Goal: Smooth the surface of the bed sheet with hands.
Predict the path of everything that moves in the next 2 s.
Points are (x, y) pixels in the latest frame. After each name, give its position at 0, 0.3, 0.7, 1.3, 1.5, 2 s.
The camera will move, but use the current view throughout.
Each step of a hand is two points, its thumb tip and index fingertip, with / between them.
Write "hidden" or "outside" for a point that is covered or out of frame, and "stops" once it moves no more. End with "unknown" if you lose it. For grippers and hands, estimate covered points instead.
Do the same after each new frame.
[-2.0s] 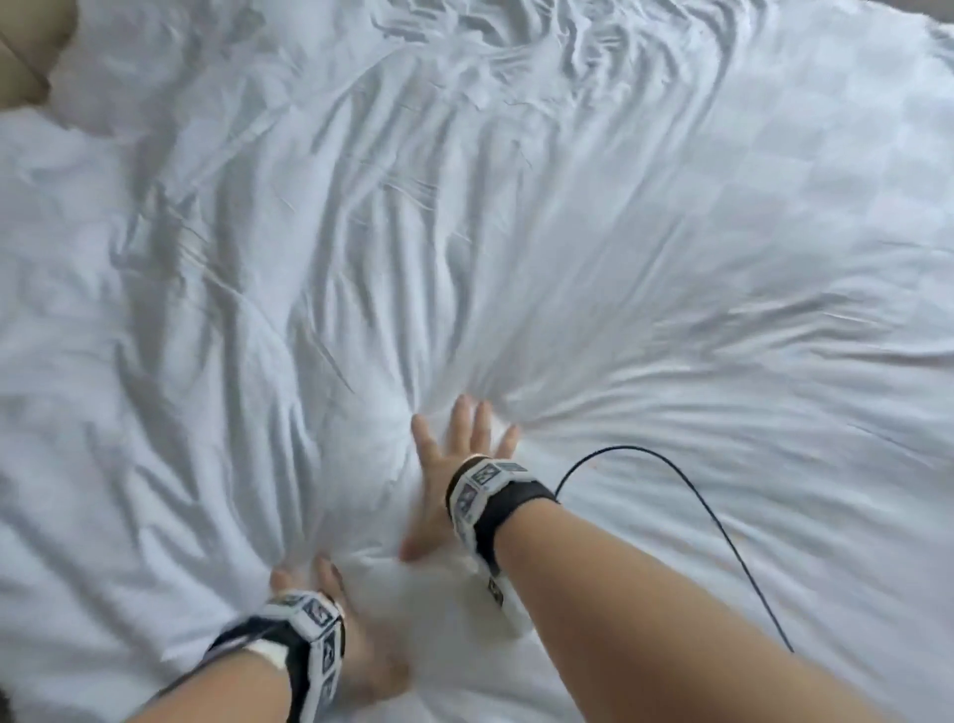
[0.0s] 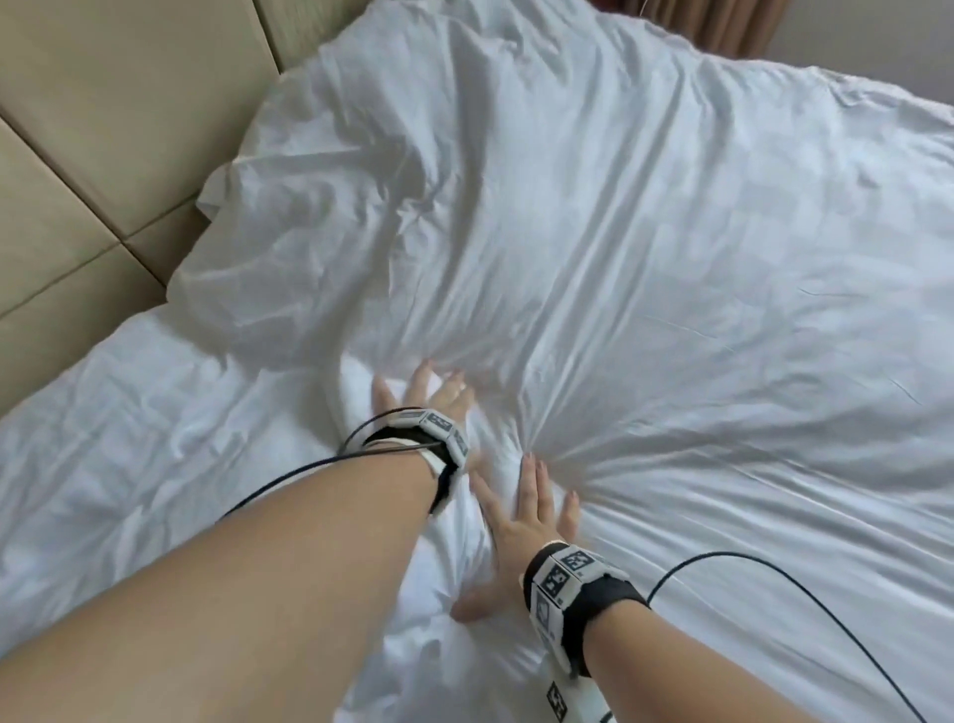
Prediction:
white bed sheet: (581, 358) (519, 353) (484, 319) (577, 272) (641, 274) (664, 288)
left hand: (489, 448)/(473, 381) (227, 460)/(156, 386) (242, 321)/(213, 301) (368, 170)/(352, 148) (621, 230)/(628, 184) (557, 320)/(542, 234)
right hand: (457, 607)/(479, 476) (439, 584)/(468, 461) (277, 444)/(324, 374) (626, 334)/(682, 309) (468, 392)/(471, 356) (764, 357)/(850, 328)

